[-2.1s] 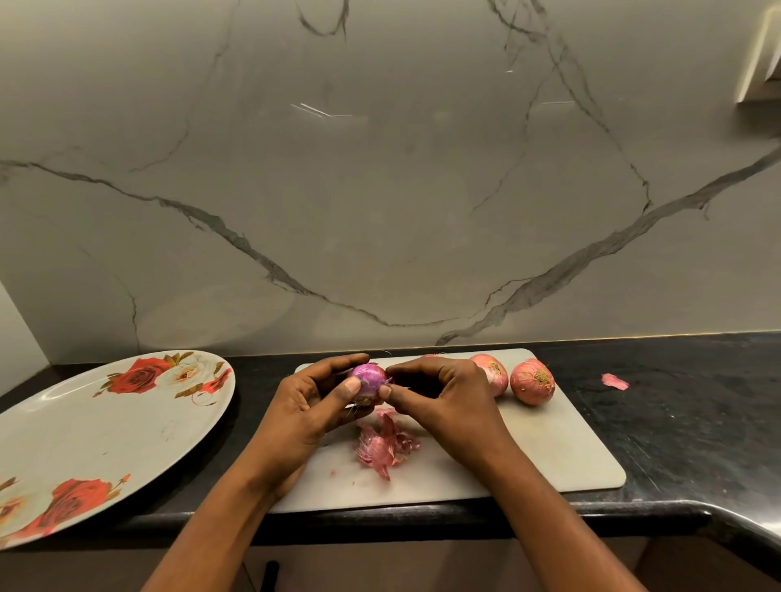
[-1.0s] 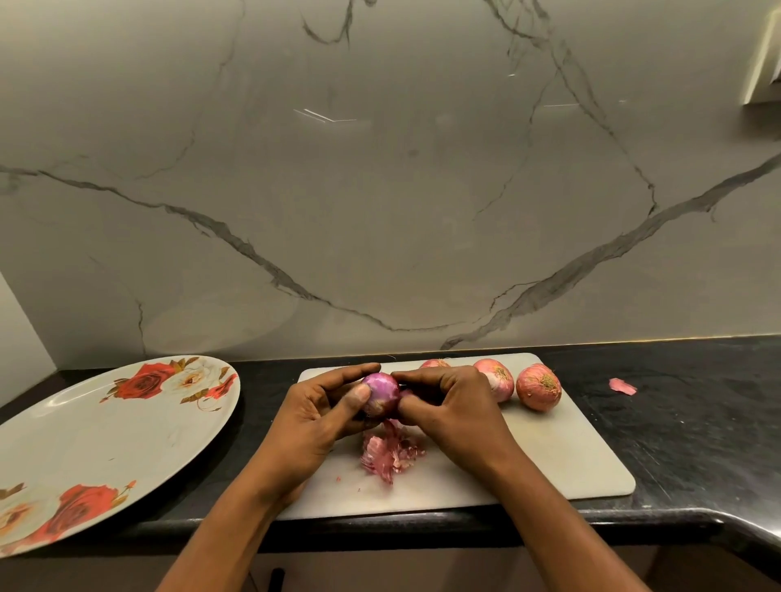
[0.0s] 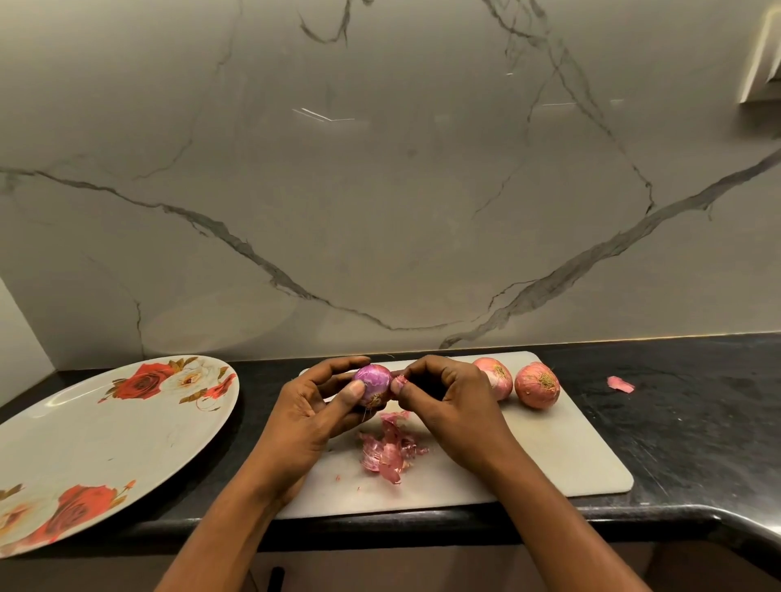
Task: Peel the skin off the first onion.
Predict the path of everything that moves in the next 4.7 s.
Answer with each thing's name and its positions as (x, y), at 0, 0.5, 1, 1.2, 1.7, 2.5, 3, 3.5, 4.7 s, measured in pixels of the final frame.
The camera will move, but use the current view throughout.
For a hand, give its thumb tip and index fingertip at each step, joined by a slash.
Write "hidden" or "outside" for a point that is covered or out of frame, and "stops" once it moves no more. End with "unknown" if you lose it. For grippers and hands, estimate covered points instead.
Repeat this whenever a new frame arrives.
left hand: (360, 390)/(366, 362) (355, 383)/(364, 350) (362, 396)/(371, 362) (359, 390)/(367, 360) (361, 393)/(366, 360) (361, 394)/(364, 361) (358, 390)/(363, 359) (367, 396)/(367, 357) (370, 419)/(379, 370)
right hand: (396, 383)/(396, 385) (393, 398)/(397, 375) (389, 401)/(384, 366) (402, 393)/(386, 367) (386, 390)/(392, 365) (391, 390)/(392, 390) (408, 387)/(409, 385) (394, 392)/(390, 395) (394, 383)/(389, 378)

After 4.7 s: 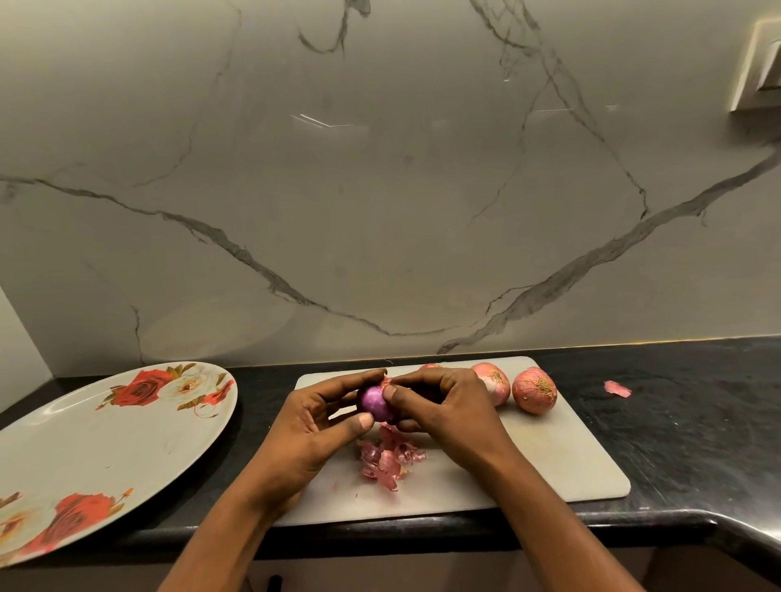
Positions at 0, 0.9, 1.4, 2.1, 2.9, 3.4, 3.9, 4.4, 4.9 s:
small purple onion: (378, 402) (375, 398) (376, 403) (373, 398) (365, 392) (366, 396) (369, 401) stops
left hand: (368, 425)/(377, 376) (369, 420)/(370, 375) (372, 425)/(373, 379) (366, 418)/(368, 376) (364, 414)/(358, 370) (372, 421)/(362, 374) (371, 425)/(370, 378) stops

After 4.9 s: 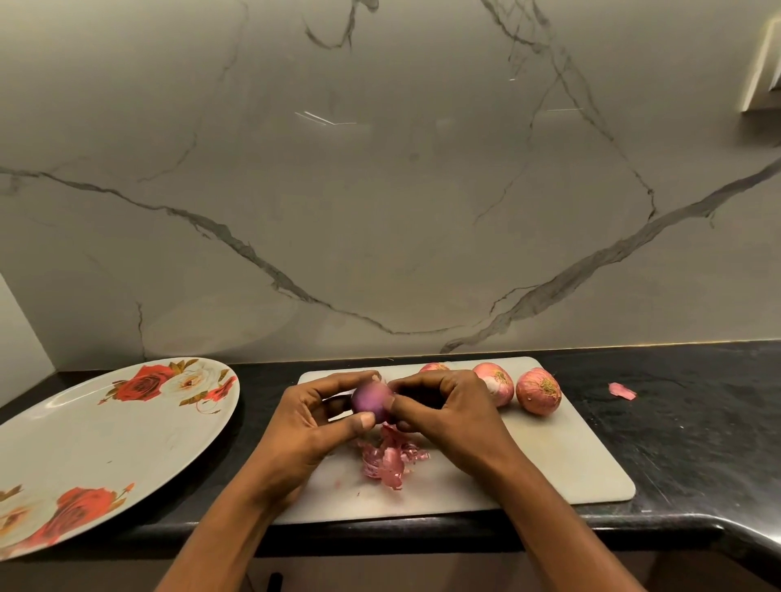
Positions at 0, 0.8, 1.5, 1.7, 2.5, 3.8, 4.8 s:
left hand: (370, 426)/(373, 375) (368, 424)/(371, 375) (366, 411)/(370, 371) (368, 407)/(373, 371) (366, 399)/(375, 371) (368, 410)/(364, 365) (366, 419)/(367, 374)
right hand: (390, 397)/(385, 384) (404, 402)/(388, 386) (403, 396)/(387, 383) (385, 398)/(384, 380) (389, 392)/(386, 371) (423, 388)/(398, 390) (389, 399)/(389, 374)

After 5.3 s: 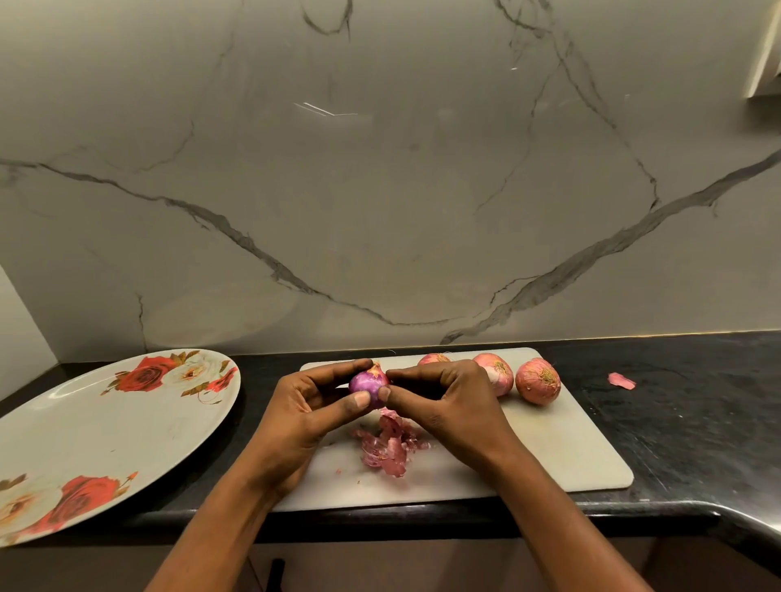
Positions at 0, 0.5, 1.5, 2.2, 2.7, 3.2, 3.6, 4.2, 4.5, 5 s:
right hand: (386, 391)/(385, 370) (404, 389)/(388, 373) (396, 386)/(390, 376) (405, 385)/(396, 374) (398, 387)/(392, 377) (404, 382)/(395, 374) (399, 382)/(392, 373) (399, 387)/(397, 370) (393, 387)/(388, 370) (405, 382)/(390, 368)

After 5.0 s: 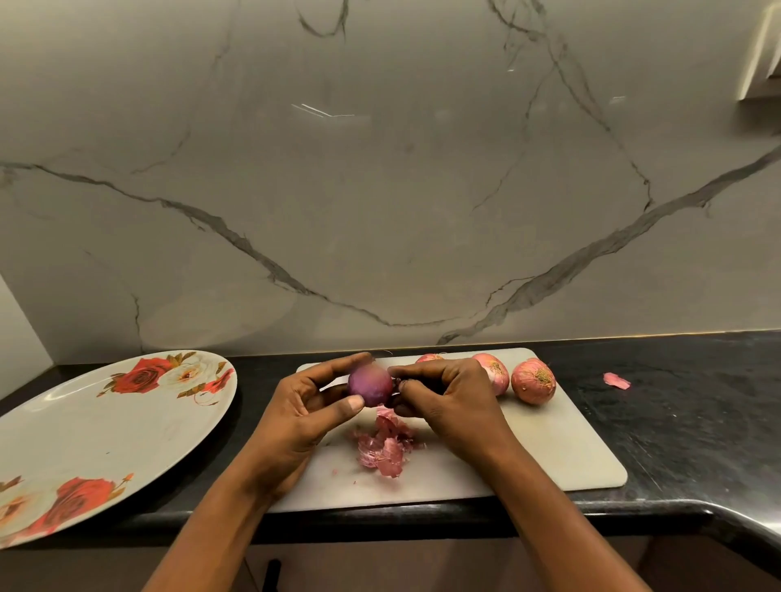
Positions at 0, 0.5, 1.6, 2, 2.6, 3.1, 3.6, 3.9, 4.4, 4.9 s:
left hand: (361, 406)/(364, 358) (363, 410)/(366, 362) (370, 407)/(366, 362) (365, 404)/(367, 362) (374, 424)/(372, 367) (374, 422)/(370, 366) (368, 416)/(366, 362) (368, 419)/(364, 362) (371, 424)/(367, 366) (364, 420)/(364, 359)

